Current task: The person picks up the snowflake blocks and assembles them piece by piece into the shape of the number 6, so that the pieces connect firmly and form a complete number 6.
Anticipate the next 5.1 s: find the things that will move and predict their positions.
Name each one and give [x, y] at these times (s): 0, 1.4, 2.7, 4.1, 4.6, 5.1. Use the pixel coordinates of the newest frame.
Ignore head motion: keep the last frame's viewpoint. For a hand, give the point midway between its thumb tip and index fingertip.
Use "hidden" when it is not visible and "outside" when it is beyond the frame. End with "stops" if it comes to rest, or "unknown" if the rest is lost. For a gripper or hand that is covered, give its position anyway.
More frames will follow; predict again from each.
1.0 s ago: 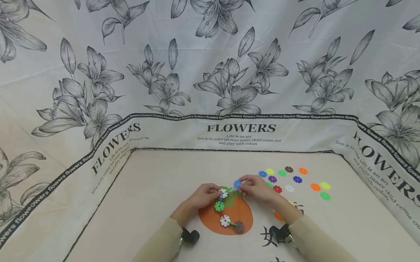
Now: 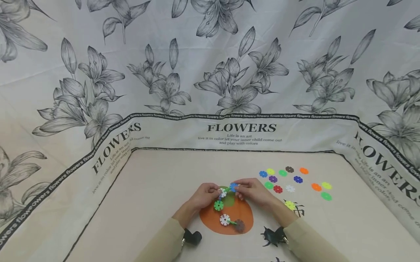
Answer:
multicolored chain of snowflake blocks: [219, 206] [228, 215] [229, 219] stops
light blue snowflake block: [234, 187] [228, 189] [225, 192] stops
blue snowflake block: [263, 173] [263, 173] [263, 174] [235, 188] stops
right hand: [240, 186] [236, 187] [269, 173] [244, 190] stops

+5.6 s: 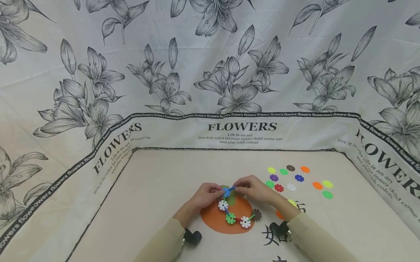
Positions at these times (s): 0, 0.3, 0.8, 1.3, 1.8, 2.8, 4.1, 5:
right hand: [240, 188] [239, 187] [239, 187] [237, 186] [238, 186] [238, 187] [267, 180] [277, 183]

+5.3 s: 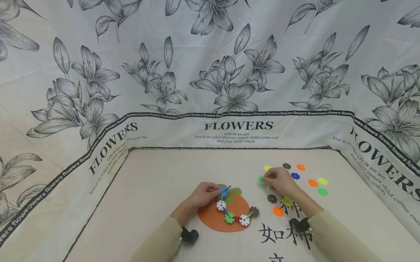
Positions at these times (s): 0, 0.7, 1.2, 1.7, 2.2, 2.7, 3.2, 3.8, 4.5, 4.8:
light blue snowflake block: [224, 192] [224, 192] [224, 192] [224, 193] [224, 193] [225, 193] [219, 201] [219, 205] stops
blue snowflake block: [228, 188] [228, 189] [229, 189] [228, 189] [228, 191] [228, 190] [221, 195] hidden hidden hidden
green snowflake block: [261, 180] [238, 184] [235, 184] [233, 187] [233, 188] [231, 186] [224, 189] stops
right hand: [268, 179] [246, 183] [242, 185] [241, 187] [240, 188] [239, 187] [232, 190] [252, 178] [276, 176] [277, 176]

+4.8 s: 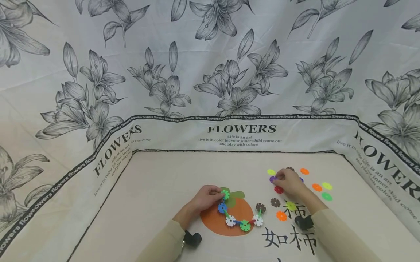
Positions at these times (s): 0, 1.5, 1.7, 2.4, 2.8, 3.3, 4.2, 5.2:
purple snowflake block: [273, 179] [234, 190] [233, 190] [230, 190] [229, 191] hidden hidden [229, 191]
right hand: [280, 180] [240, 187] [239, 188] [237, 188] [237, 187] [236, 190] [235, 190] [259, 179]

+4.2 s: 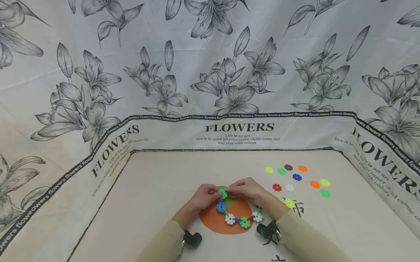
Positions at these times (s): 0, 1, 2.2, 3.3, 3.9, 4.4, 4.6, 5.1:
multicolored chain of snowflake blocks: [230, 218] [230, 219] [231, 220] [232, 220] [231, 220] [228, 221] [228, 220] [242, 221]
light blue snowflake block: [220, 207] [221, 207] [221, 208] [222, 208] [221, 208] [220, 208] [219, 208] [227, 216]
green snowflake block: [223, 194] [223, 193] [223, 194] [224, 194] [223, 195] [222, 196] [222, 196] [221, 203]
red snowflake block: [277, 187] hidden [274, 189] [237, 185] [233, 186] [232, 187] [231, 187] [225, 191]
right hand: [233, 188] [257, 178] [280, 189] [244, 183] [241, 185] [240, 186] [239, 186] [231, 188]

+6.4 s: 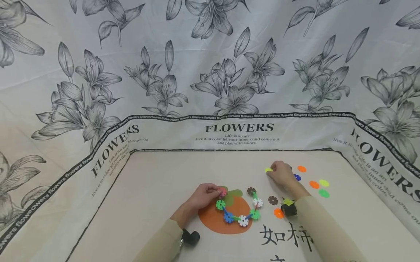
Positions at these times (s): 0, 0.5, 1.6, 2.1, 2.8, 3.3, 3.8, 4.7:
yellow snowflake block: [268, 170] [262, 174] [231, 186] [228, 188] stops
right hand: [275, 170] [268, 174] [238, 183] [235, 185] [233, 186] [232, 187] [237, 184] [294, 187]

